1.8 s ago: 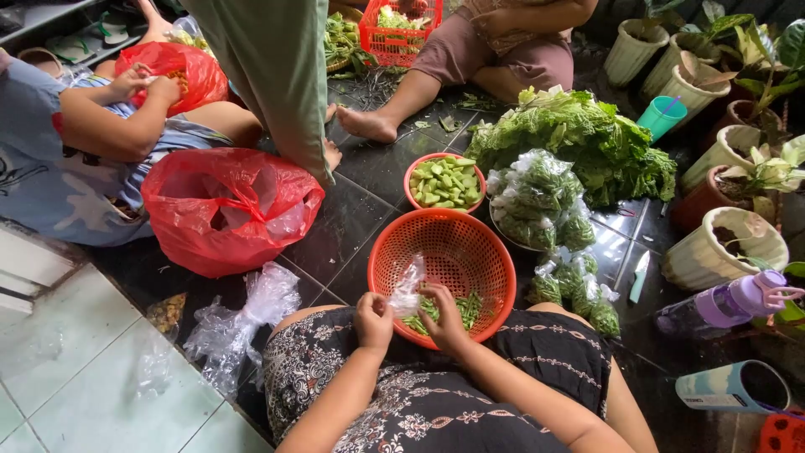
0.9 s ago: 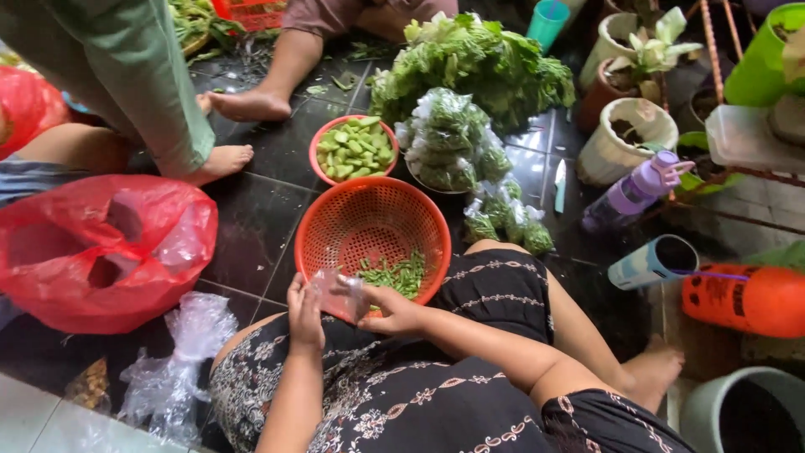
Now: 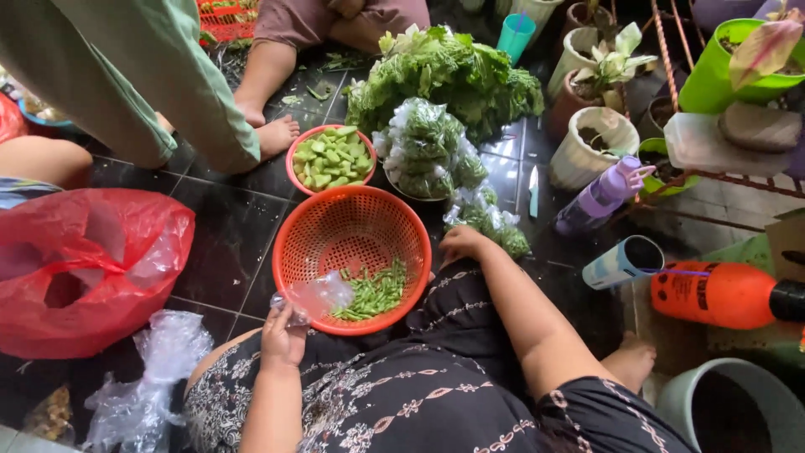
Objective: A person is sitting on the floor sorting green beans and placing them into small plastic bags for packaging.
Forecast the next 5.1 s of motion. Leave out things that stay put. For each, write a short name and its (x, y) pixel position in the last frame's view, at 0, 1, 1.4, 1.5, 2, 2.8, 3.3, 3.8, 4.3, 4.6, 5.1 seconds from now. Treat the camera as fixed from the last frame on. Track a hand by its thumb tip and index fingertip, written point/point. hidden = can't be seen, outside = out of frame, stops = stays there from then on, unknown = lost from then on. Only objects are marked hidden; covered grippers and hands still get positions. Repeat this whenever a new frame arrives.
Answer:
small clear plastic bag: (317, 297) (337, 298) (346, 285) (347, 275) (348, 279) (351, 278) (345, 276) (348, 291) (341, 295) (337, 291) (338, 287)
left hand: (290, 301)/(290, 306) (240, 319)/(239, 323) (175, 380)/(215, 385) (194, 394)/(182, 385) (173, 387)/(186, 421) (148, 392)/(165, 411) (308, 286)/(288, 276) (316, 293)/(312, 288) (298, 291)/(298, 285) (293, 293)/(292, 286) (353, 298)/(314, 273)
right hand: (436, 248)/(438, 249) (365, 297)/(367, 297) (371, 285)/(377, 287) (372, 284)/(372, 280) (372, 279)/(386, 283) (376, 275)/(375, 272) (377, 283)/(369, 276) (371, 284)/(372, 279) (372, 290)/(368, 283) (370, 294)/(365, 267) (359, 299)/(351, 275)

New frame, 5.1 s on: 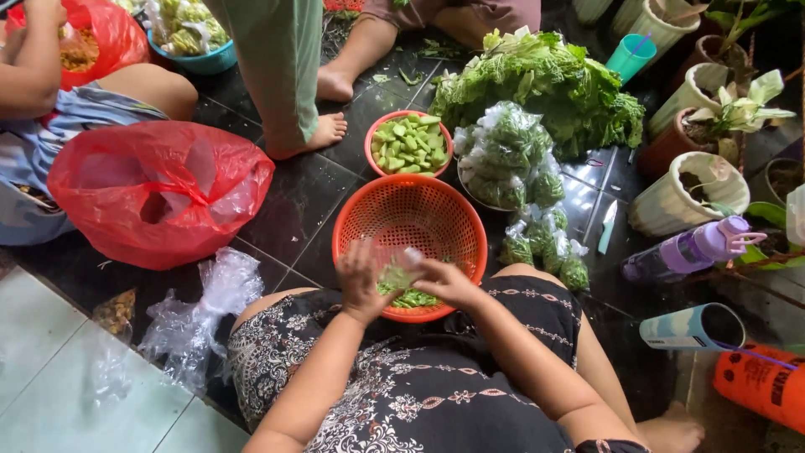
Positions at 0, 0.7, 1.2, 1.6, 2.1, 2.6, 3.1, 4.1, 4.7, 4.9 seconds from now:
small clear plastic bag: (395, 268) (358, 262) (359, 260) (359, 263) (360, 264) (361, 265) (382, 257) (413, 254) (410, 259) (409, 263)
handful of cut green beans: hidden hidden hidden hidden hidden hidden (425, 247) (433, 223) (432, 228) (427, 230)
left hand: (405, 282)/(377, 248) (369, 260)/(361, 254) (367, 266)/(358, 255) (368, 267)/(358, 254) (368, 268)/(357, 254) (375, 269)/(358, 254) (398, 262)/(388, 250) (428, 262)/(415, 246) (432, 270)/(412, 246) (427, 269)/(408, 247)
right hand: (413, 285)/(410, 259) (416, 280)/(435, 263) (395, 275)/(404, 260) (384, 304)/(383, 288) (394, 309)/(402, 291) (405, 304)/(404, 287) (418, 233)/(417, 226) (434, 211)/(434, 198) (427, 218)/(428, 208) (418, 225)/(420, 214)

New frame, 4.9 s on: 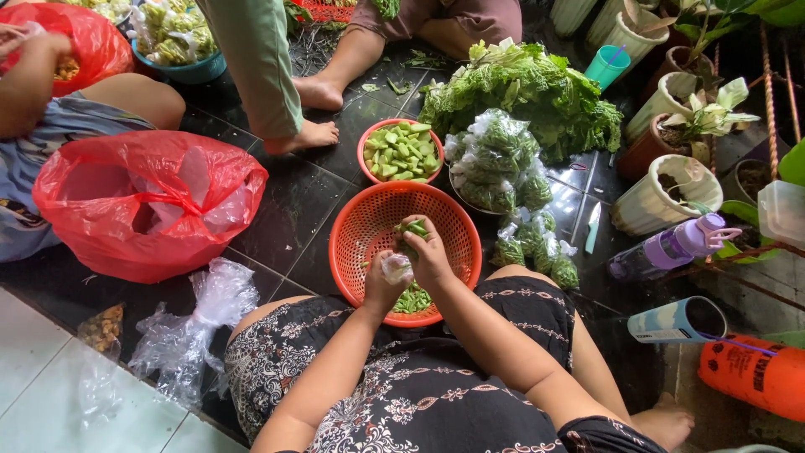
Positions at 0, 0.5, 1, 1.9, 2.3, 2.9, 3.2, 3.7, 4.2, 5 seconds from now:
small clear plastic bag: (396, 268) (390, 269) (387, 278) (377, 258) (359, 256) (362, 259) (359, 257) (381, 258) stops
handful of cut green beans: (414, 235) (409, 244) (402, 263) hidden hidden hidden hidden hidden hidden hidden
left hand: (414, 274)/(395, 253) (382, 263)/(382, 254) (378, 270)/(388, 262) (361, 260)/(369, 245) (345, 265)/(352, 246) (345, 266)/(350, 249) (344, 265)/(348, 246) (368, 264)/(373, 247) stops
right hand: (404, 230)/(406, 219) (403, 229)/(401, 226) (391, 246)/(390, 248) (405, 235)/(402, 230) (392, 292)/(410, 280) (391, 310)/(387, 290) (397, 288)/(393, 277) (409, 222)/(405, 215) (397, 221)/(393, 218) (393, 218)/(379, 215)

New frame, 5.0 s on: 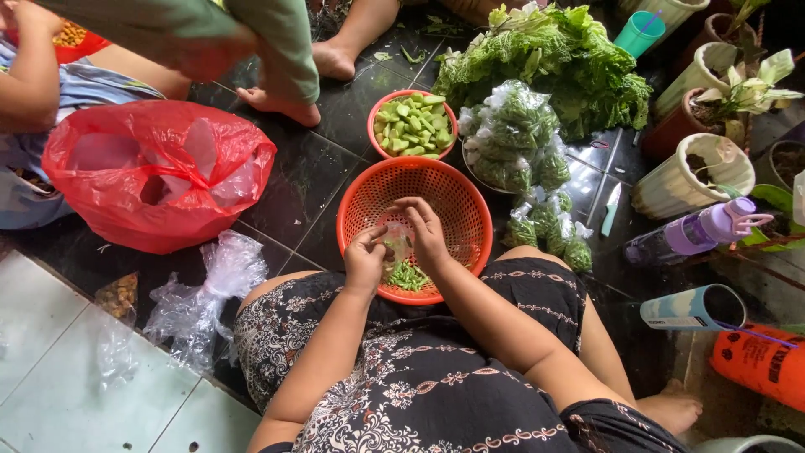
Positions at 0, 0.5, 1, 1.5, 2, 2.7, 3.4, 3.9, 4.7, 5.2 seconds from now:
small clear plastic bag: (395, 243) (372, 240) (363, 245) (360, 251) (365, 251) (387, 257) (385, 252) (389, 249) (386, 238) (399, 212)
left hand: (383, 246)/(388, 228) (356, 246)/(360, 230) (351, 245)/(351, 235) (336, 252)/(342, 244) (347, 250)/(350, 242) (377, 248)/(380, 233) (371, 244)/(373, 232) (377, 233)/(372, 216) (374, 212)/(377, 205) (337, 204)/(331, 195)
right hand: (410, 206)/(395, 202) (398, 293)/(394, 276) (410, 271)/(406, 265) (385, 293)/(382, 280) (413, 271)/(409, 264) (388, 239)/(380, 230) (410, 252)/(406, 249) (395, 228)/(395, 219) (384, 258)/(386, 191) (393, 177)/(382, 174)

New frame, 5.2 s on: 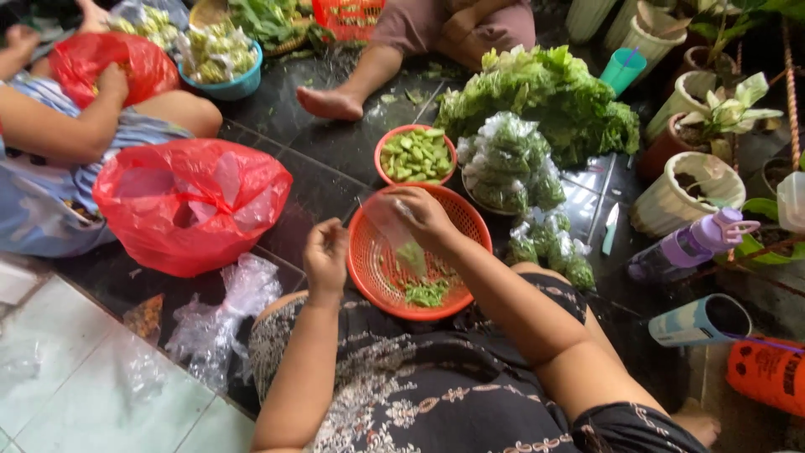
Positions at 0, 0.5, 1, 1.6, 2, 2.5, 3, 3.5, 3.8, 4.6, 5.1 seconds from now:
small clear plastic bag: (400, 237) (394, 282) (391, 317) (394, 327) (385, 299) (378, 284) (395, 225) (371, 252) (390, 250) (413, 284) (401, 276)
left hand: (345, 232)/(339, 224) (432, 301)/(438, 280) (417, 301)/(411, 312) (421, 310)/(415, 322) (386, 304)/(390, 310) (366, 295)/(364, 305) (394, 215)/(390, 214) (364, 235)/(365, 234) (382, 244)/(387, 245) (354, 275)/(406, 265) (404, 280)/(407, 281)
right hand: (393, 205)/(384, 203) (380, 235)/(356, 234) (417, 288)/(370, 292) (429, 263)/(414, 266) (452, 256)/(449, 259) (462, 246)/(470, 243) (378, 261)/(369, 260) (378, 262)/(376, 271) (406, 235)/(408, 250) (407, 242)/(414, 247) (405, 239)/(411, 229)

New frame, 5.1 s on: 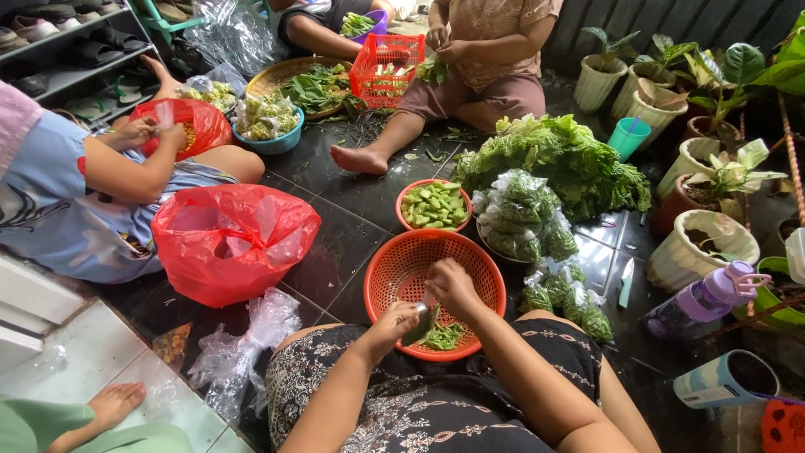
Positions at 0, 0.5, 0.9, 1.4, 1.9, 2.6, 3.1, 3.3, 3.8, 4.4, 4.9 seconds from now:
left hand: (422, 323)/(424, 326) (449, 359)/(431, 337) (447, 360)/(434, 314) (447, 352)/(431, 327) (444, 353)/(428, 305) (430, 340)/(427, 295) (430, 334)/(424, 294) (428, 334)/(424, 294) (430, 330)/(425, 302) (349, 321)/(344, 318) (341, 319)/(337, 321)
right hand: (424, 283)/(429, 274) (423, 312)/(434, 319) (428, 307)/(434, 319) (426, 300)/(426, 301) (431, 298)/(430, 301) (425, 297)/(413, 292) (407, 322)/(407, 296) (408, 323)/(408, 292) (412, 325)/(413, 297) (565, 278)/(589, 266) (502, 320)/(513, 320)

